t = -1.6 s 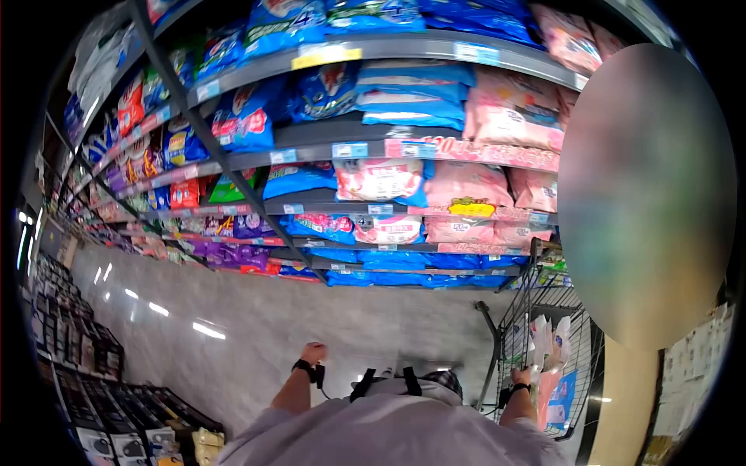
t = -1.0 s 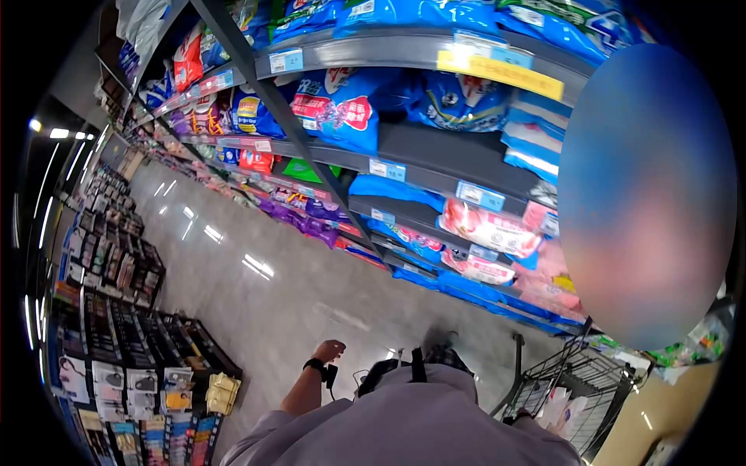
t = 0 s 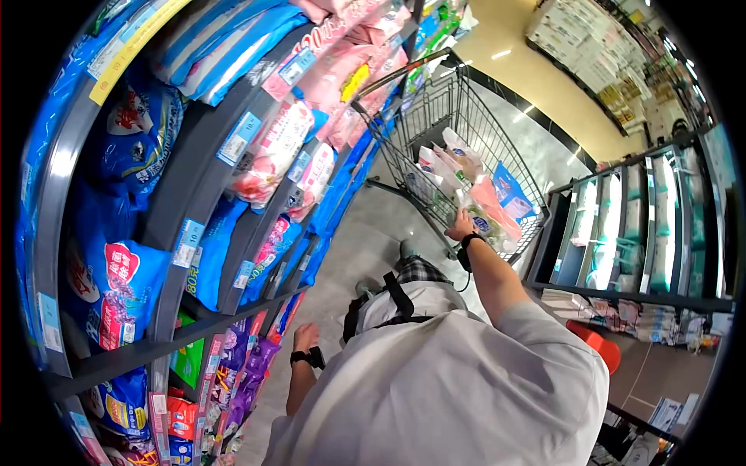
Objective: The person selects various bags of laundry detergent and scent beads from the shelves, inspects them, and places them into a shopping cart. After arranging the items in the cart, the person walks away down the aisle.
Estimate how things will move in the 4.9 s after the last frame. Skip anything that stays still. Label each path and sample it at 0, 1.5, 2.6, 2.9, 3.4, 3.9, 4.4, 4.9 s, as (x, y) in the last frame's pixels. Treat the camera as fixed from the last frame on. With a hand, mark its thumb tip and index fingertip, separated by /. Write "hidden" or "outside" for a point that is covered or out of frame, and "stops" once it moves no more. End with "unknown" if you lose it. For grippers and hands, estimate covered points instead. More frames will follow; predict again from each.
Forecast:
wire shopping cart: (455, 163) (483, 233) (499, 256) (493, 257) (480, 242) (464, 243) stops
large blue Diao detergent bag: (114, 285) (114, 285) (114, 285) (114, 285) (114, 285) (114, 285) (114, 285) (134, 287)
left hand: (312, 321)/(313, 320) (360, 317)/(355, 310) (426, 301)/(430, 282) (417, 300)/(415, 282) (421, 341)/(409, 327) (352, 379)/(340, 367) (289, 395)/(227, 403) (260, 414)/(185, 399)
right hand: (444, 231)/(458, 204) (497, 314)/(507, 305) (480, 325)/(490, 303) (472, 323)/(481, 300) (478, 301)/(484, 290) (443, 273)/(442, 259) (229, 319)/(209, 228) (134, 338)/(106, 252)

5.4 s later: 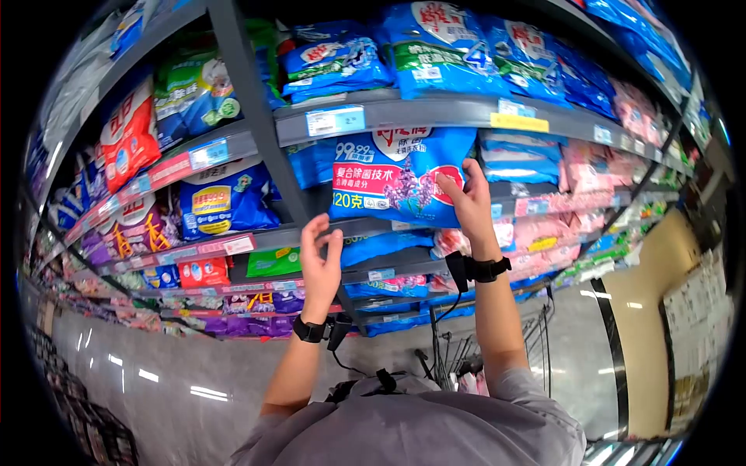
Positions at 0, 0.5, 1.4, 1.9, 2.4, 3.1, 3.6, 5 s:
large blue Diao detergent bag: (399, 172) (401, 254) (450, 332) (517, 367) (519, 385) (505, 356) (491, 346) (456, 367)
small light blue detergent bag: (522, 436) (522, 436) (522, 436) (522, 436) (515, 429) (504, 418) stops
left hand: (337, 229)/(324, 213) (358, 287)/(360, 266) (406, 336)/(417, 317) (497, 345)/(503, 320) (532, 380)/(520, 383) (512, 338)/(505, 346) (508, 326)/(501, 337) (442, 352)/(432, 361)
right hand: (439, 174)/(448, 165) (432, 315)/(447, 301) (470, 380)/(468, 373) (539, 383)/(539, 382) (554, 394)/(555, 389) (494, 435)/(493, 433) (496, 387)/(473, 393) (448, 396)/(444, 399)

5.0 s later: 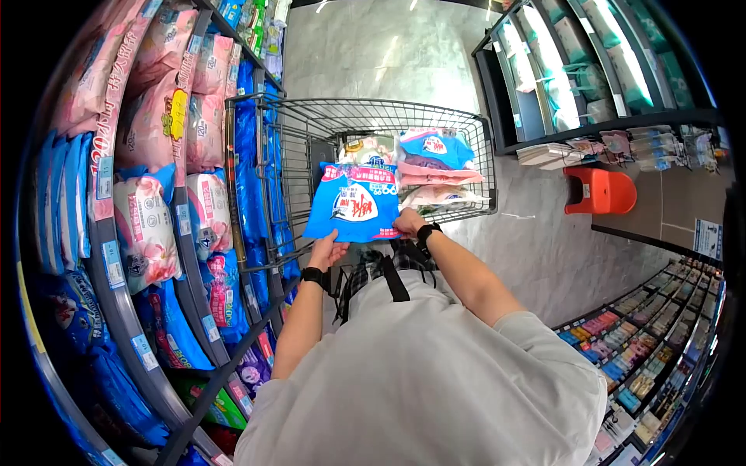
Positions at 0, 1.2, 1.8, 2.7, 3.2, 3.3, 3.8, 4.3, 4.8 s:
large blue Diao detergent bag: (356, 204) (353, 212) (352, 230) stops
left hand: (335, 224)/(344, 236) (302, 205)/(315, 226) (309, 221)/(318, 238) (338, 250)/(347, 265) (324, 283)/(338, 297) (318, 298)/(333, 309) (290, 401)/(293, 395) outside outside
right hand: (392, 220)/(395, 223) (396, 197)/(395, 202) (389, 215)/(389, 220) (400, 234)/(405, 236) (376, 214)/(391, 212) (358, 222)/(373, 222) (285, 373)/(298, 368) outside outside/(177, 464)

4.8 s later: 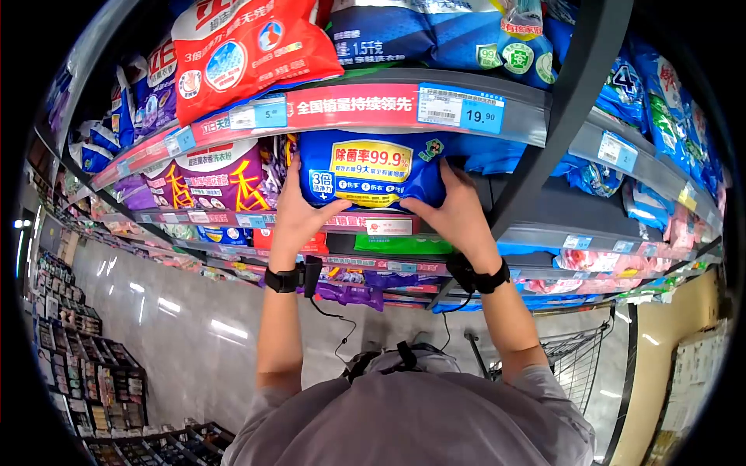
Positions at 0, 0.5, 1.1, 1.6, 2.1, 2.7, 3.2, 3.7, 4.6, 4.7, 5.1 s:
blue and white Liby spouted detergent pouch: (371, 167) (369, 181) (383, 217) (502, 354) (538, 426) (539, 396) (551, 394) (591, 408) (567, 403) (561, 404) (546, 402)
left hand: (350, 198)/(303, 152) (322, 234)/(286, 181) (315, 254)/(316, 235) (476, 397)/(468, 386) (541, 431)/(544, 425) (548, 389)/(551, 392) (558, 357)/(562, 368) (589, 388)/(597, 372) (587, 377)/(587, 378) (578, 377)/(579, 378) (553, 383)/(552, 384)
right hand: (410, 201)/(444, 156) (390, 249)/(418, 209) (402, 315)/(436, 299) (478, 417)/(492, 406) (571, 439)/(580, 426) (568, 412)/(578, 400) (575, 421)/(586, 419) (630, 402)/(629, 404) (573, 427)/(569, 426) (569, 426)/(562, 426) (548, 428)/(551, 432)

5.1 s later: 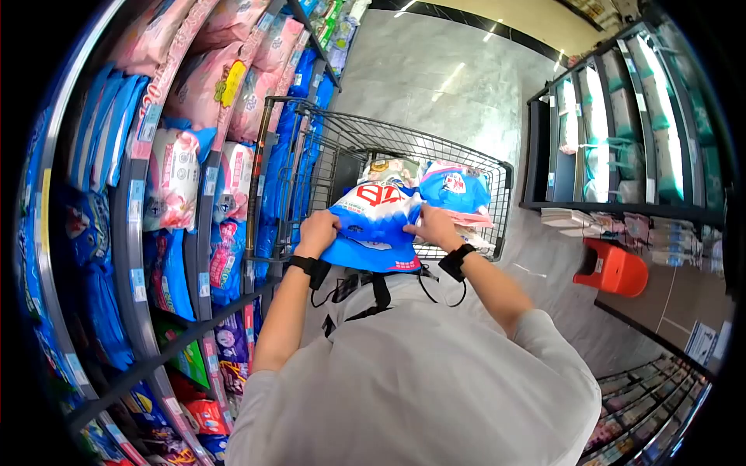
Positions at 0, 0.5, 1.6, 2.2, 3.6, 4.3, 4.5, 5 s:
blue and white Liby spouted detergent pouch: (377, 212) (372, 227) stops
purple and white Liby detergent bag: (179, 462) (179, 462) (179, 462) (182, 463) (221, 462) (354, 436) (354, 435) (323, 407)
left hand: (332, 223)/(336, 222) (315, 252)/(313, 234) (228, 445)/(222, 445) outside outside/(212, 464) (328, 427)/(330, 418) (354, 422)/(352, 414) (299, 382)/(284, 360)
right hand: (406, 226)/(423, 211) (406, 212)/(433, 216) (205, 440)/(201, 436) (176, 459)/(166, 451) outside (343, 460)/(336, 463) (356, 450)/(350, 445) (309, 412)/(323, 407)

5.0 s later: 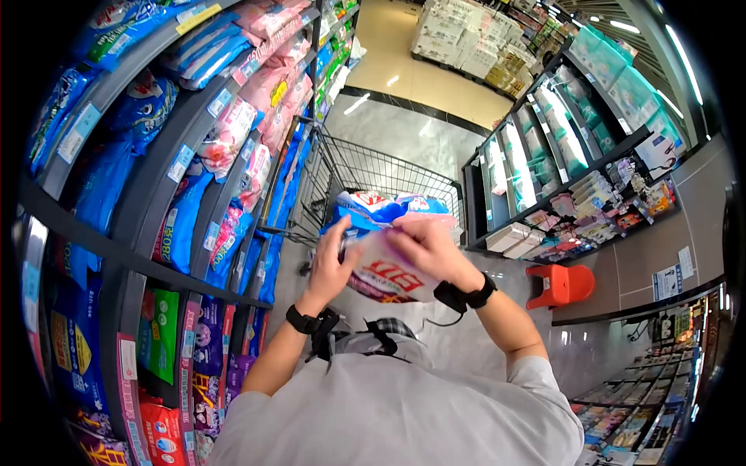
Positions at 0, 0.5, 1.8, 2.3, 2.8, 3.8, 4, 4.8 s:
purple and white Liby detergent bag: (390, 268) (361, 174) (378, 182) (374, 187) (362, 182) hidden hidden hidden
left hand: (363, 246)/(351, 220) (347, 222)/(328, 196) (351, 179)/(350, 179) (351, 193)/(348, 191) (329, 213)/(321, 209) (227, 444)/(218, 441) outside unknown
right hand: (394, 235)/(401, 242) (409, 124)/(402, 131) (403, 193)/(404, 200) (398, 203)/(402, 211) (386, 189)/(392, 198) (203, 414)/(215, 406) (149, 437)/(150, 433) unknown

